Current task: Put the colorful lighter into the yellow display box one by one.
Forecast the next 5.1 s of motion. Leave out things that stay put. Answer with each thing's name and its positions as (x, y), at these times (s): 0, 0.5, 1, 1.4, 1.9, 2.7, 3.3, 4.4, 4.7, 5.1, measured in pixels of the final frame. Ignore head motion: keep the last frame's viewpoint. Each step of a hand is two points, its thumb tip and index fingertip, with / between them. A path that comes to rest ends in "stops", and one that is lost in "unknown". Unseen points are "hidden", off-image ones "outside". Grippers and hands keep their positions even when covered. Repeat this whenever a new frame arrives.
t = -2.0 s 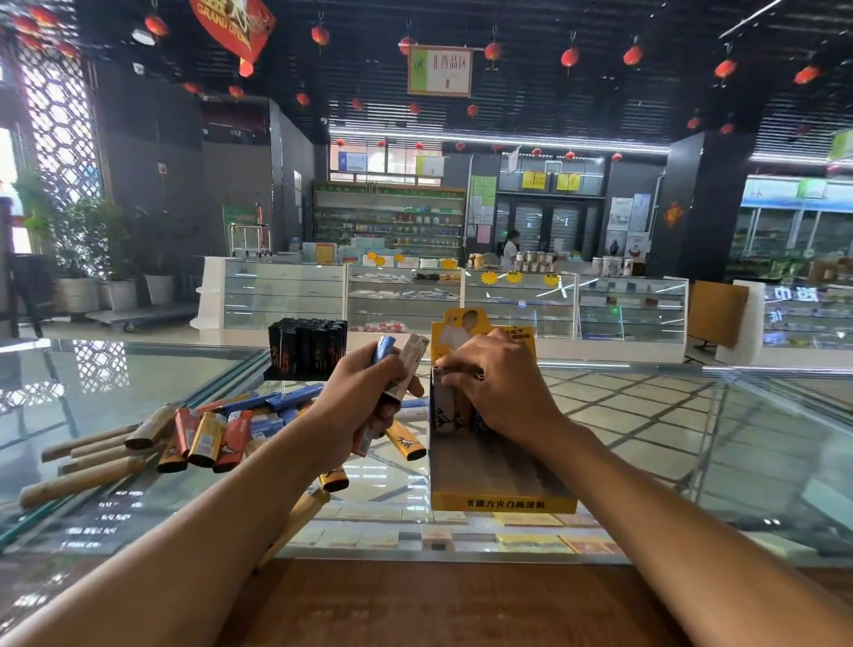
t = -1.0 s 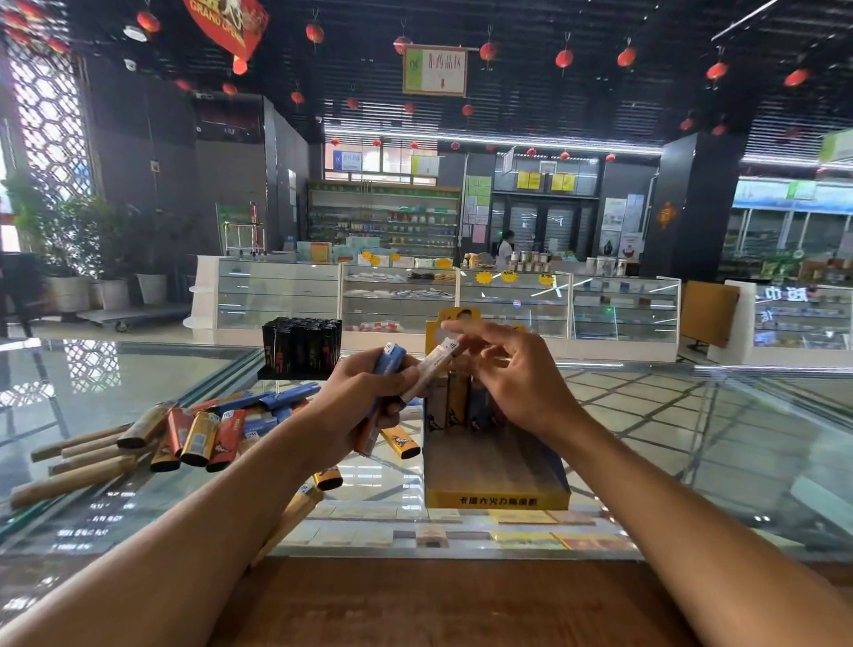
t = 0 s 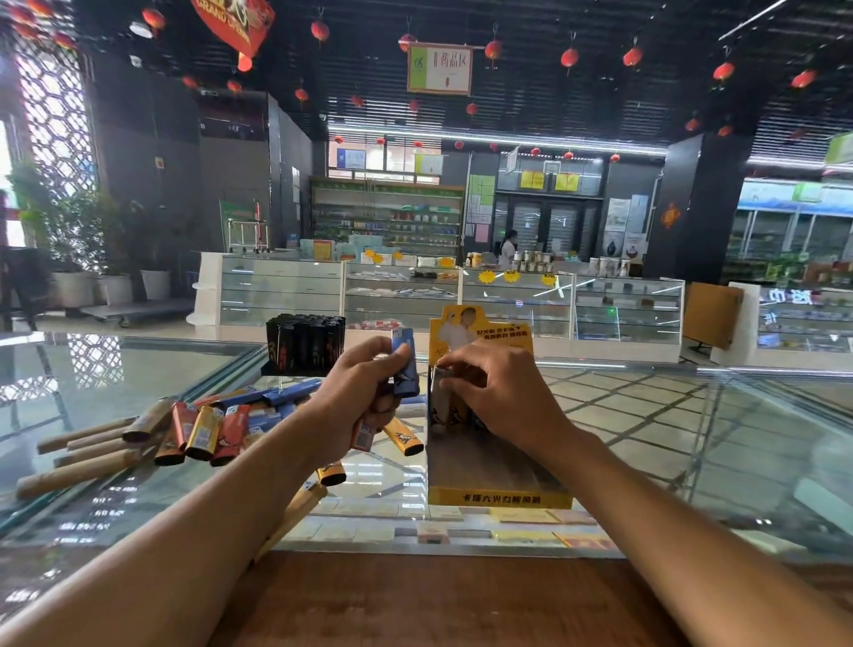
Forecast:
blue lighter: (405, 363) (403, 353) (415, 350) (451, 366) (501, 359) (484, 404) stops
red lighter: (364, 432) (365, 434) (366, 434) (370, 440) (403, 392) (416, 376) (486, 344) (506, 403) stops
left hand: (408, 352)/(407, 363) (404, 349)/(401, 364) (409, 373)/(418, 367) (436, 378)/(444, 391) (409, 388)/(421, 348) (423, 377)/(440, 351) (462, 375)/(465, 366) (473, 498)/(455, 352) (386, 445)/(376, 362) (172, 481)/(160, 411)
right hand: (442, 378)/(439, 357) (446, 376)/(442, 360) (439, 382)/(440, 371) (475, 345)/(464, 320) (509, 350)/(513, 329) (481, 390)/(480, 369) (509, 335)/(505, 312) (507, 381)/(504, 369) (489, 401)/(500, 365) (301, 449)/(329, 374)

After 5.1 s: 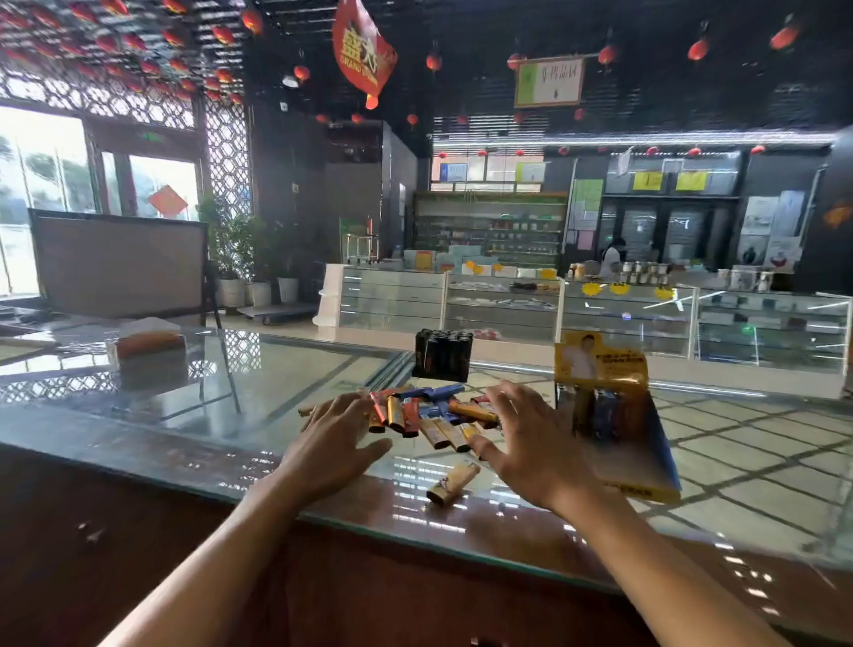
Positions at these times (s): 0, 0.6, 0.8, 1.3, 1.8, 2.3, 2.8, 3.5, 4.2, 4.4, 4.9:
gold lighter: hidden hidden hidden hidden hidden hidden (603, 373) (593, 385) (640, 410) stops
gold lighter: hidden hidden hidden hidden hidden hidden hidden (521, 401) (536, 398) (555, 394) (581, 404)
gold lighter: hidden hidden hidden hidden hidden (465, 373) (539, 370) (514, 370) (525, 372) (538, 370) (556, 378)
left hand: (391, 442)/(377, 397) (375, 430)/(371, 397) (376, 429)/(363, 409) (371, 428)/(363, 412) (358, 420)/(358, 402) (492, 370)/(493, 382) (562, 368)/(566, 379) (536, 386)/(541, 390) (551, 386)/(554, 391) (567, 381)/(563, 390) (587, 389)/(578, 400)
right hand: (473, 432)/(486, 382) (410, 420)/(422, 381) (415, 415)/(427, 384) (424, 420)/(434, 387) (439, 413)/(447, 394) (526, 388)/(522, 380) (630, 362)/(617, 356) (601, 367)/(595, 356) (642, 388)/(633, 379) (639, 393)/(634, 386) (613, 386)/(601, 363)

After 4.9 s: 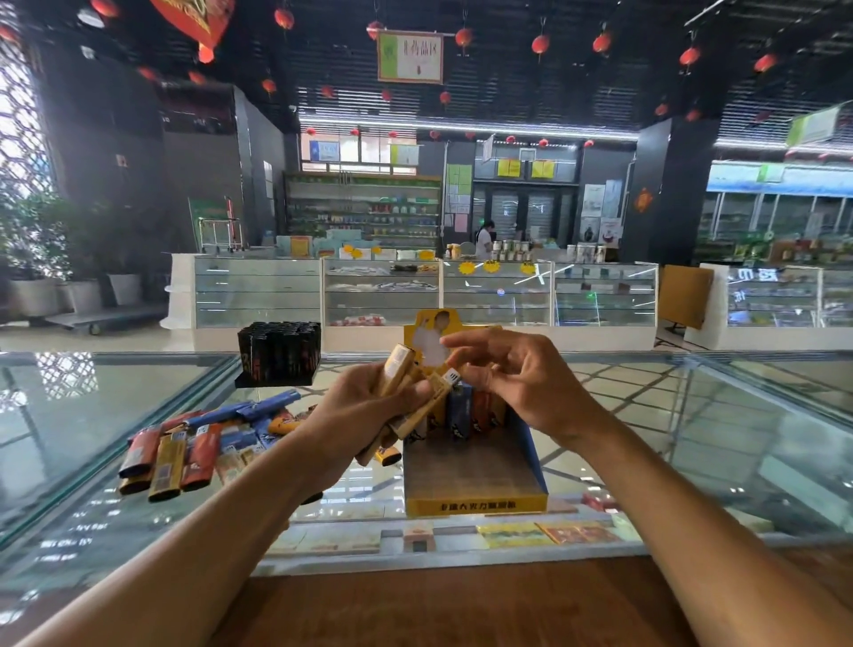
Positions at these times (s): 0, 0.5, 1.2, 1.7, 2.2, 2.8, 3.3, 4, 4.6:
gold lighter: (425, 403) (443, 372) (479, 352) (501, 399) (500, 405) (501, 409) (501, 409) (501, 409) hidden
gold lighter: hidden hidden hidden hidden (396, 411) (445, 372) (481, 377) (481, 353) (501, 413)
gold lighter: (393, 372) (385, 364) (376, 363) (373, 361) (383, 372) (387, 367) (361, 370) (362, 373) (369, 382)
left hand: (430, 383)/(425, 396) (407, 360)/(416, 393) (396, 378)/(405, 362) (393, 368)/(396, 380) (413, 386)/(421, 393) (419, 385)/(420, 415) (382, 389)/(389, 391) (387, 374)/(391, 378) (400, 394)/(413, 377)
right hand: (463, 374)/(447, 346) (473, 350)/(471, 347) (500, 334)/(495, 317) (502, 370)/(496, 358) (500, 373)/(495, 371) (470, 348)/(461, 351) (486, 346)/(486, 333) (498, 354)/(508, 325) (498, 393)/(491, 375)

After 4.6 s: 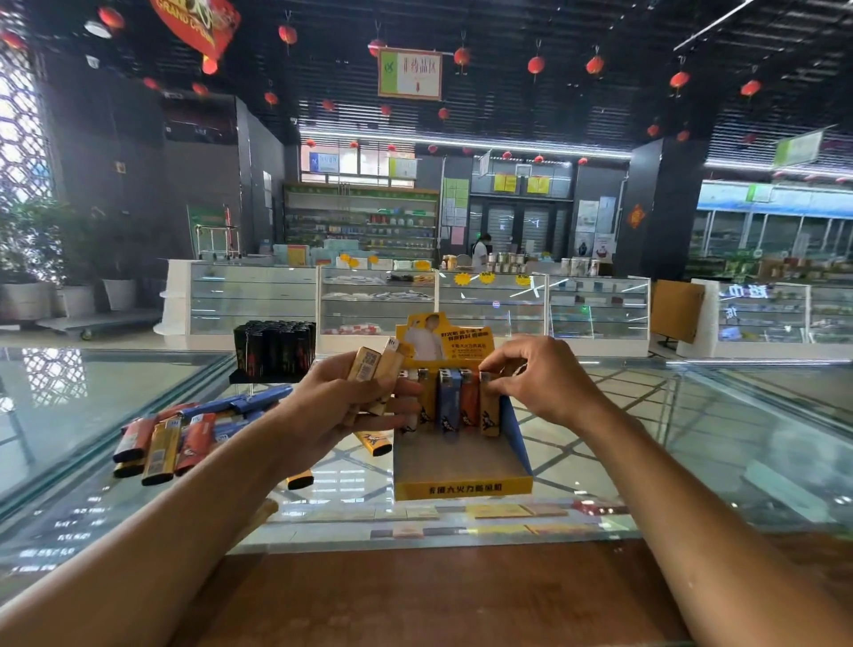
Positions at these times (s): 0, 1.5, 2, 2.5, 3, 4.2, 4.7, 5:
gold lighter: (386, 371) (426, 377) (472, 373) (490, 374) (490, 409) (493, 420) stops
gold lighter: (361, 371) (378, 376) (375, 373) (379, 376) (389, 370) (419, 369) (426, 391) (462, 340)
left hand: (391, 383)/(404, 368) (407, 377)/(417, 396) (382, 374)/(403, 379) (390, 373)/(410, 378) (388, 386)/(406, 376) (403, 387)/(417, 380) (408, 369)/(417, 379) (407, 384)/(409, 365)
right hand: (487, 387)/(481, 369) (456, 359)/(448, 340) (485, 342)/(481, 330) (507, 359)/(505, 341) (496, 389)/(489, 368) (484, 363)/(475, 354) (441, 401)/(437, 373) (474, 357)/(468, 353)

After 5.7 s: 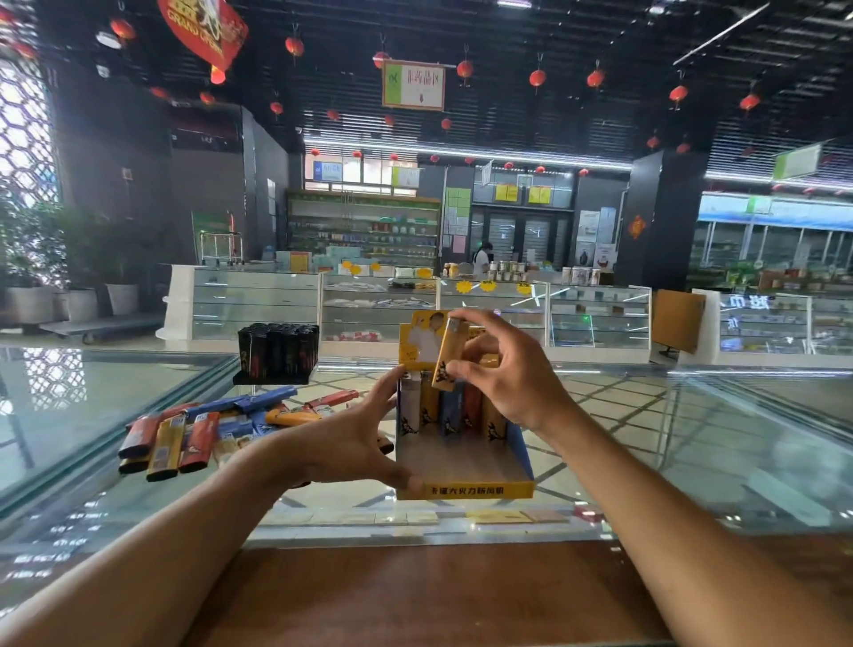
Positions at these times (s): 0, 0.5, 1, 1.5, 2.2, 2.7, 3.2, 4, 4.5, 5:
gold lighter: (449, 354) (478, 362) (497, 411) stops
red lighter: hidden hidden hidden hidden hidden hidden hidden hidden (310, 380) (456, 333)
left hand: (419, 487)/(416, 359) (422, 480)/(419, 362) (420, 483)/(417, 364) (418, 469)/(397, 362) (175, 551)/(199, 450) (229, 438)/(202, 396) (210, 442)/(203, 417) (199, 427)/(201, 388) (324, 405)/(317, 403) (416, 367)/(410, 387)
right hand: (449, 368)/(451, 315) (476, 367)/(475, 328) (499, 409)/(492, 375) (503, 396)/(501, 371) (286, 463)/(307, 389) (248, 435)/(281, 388) (254, 438)/(288, 401) (250, 447)/(278, 406) (339, 347)/(332, 337) (494, 316)/(486, 309)

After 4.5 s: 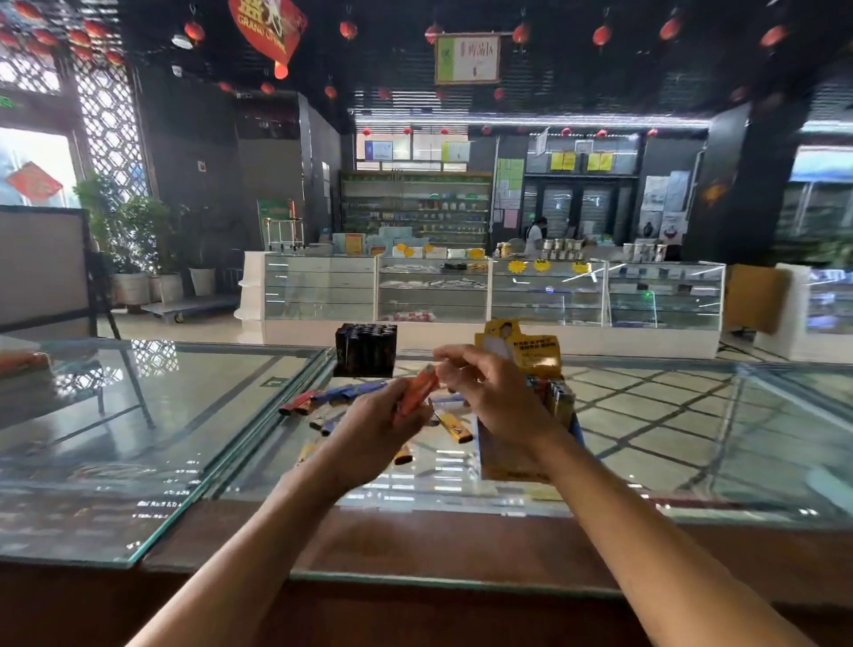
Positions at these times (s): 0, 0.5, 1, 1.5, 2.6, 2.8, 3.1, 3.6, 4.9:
red lighter: (417, 391) (528, 354) (542, 386) (539, 407) stops
yellow lighter: hidden hidden (448, 411) (451, 406) (509, 358) (511, 359) (505, 377) hidden (502, 406)
yellow lighter: hidden hidden hidden (456, 409) (462, 383) (454, 374) (455, 372) (461, 370) (507, 367)
red lighter: hidden (476, 374) (452, 367) (452, 381) (443, 363) (434, 360) (436, 362) (445, 363) (455, 363)
left hand: (427, 409)/(420, 407) (495, 380)/(490, 395) (470, 364)/(472, 374) (455, 390)/(473, 388) (464, 377)/(478, 377) (457, 366)/(467, 372) (454, 371)/(466, 373) (460, 384)/(471, 371) (461, 372)/(472, 378)
right hand: (440, 368)/(432, 358) (561, 341)/(553, 333) (550, 361)/(542, 349) (543, 384)/(532, 375) (524, 347)/(524, 336) (525, 347)/(523, 334) (509, 358)/(506, 347) (507, 379)/(498, 373) (524, 360)/(524, 346)

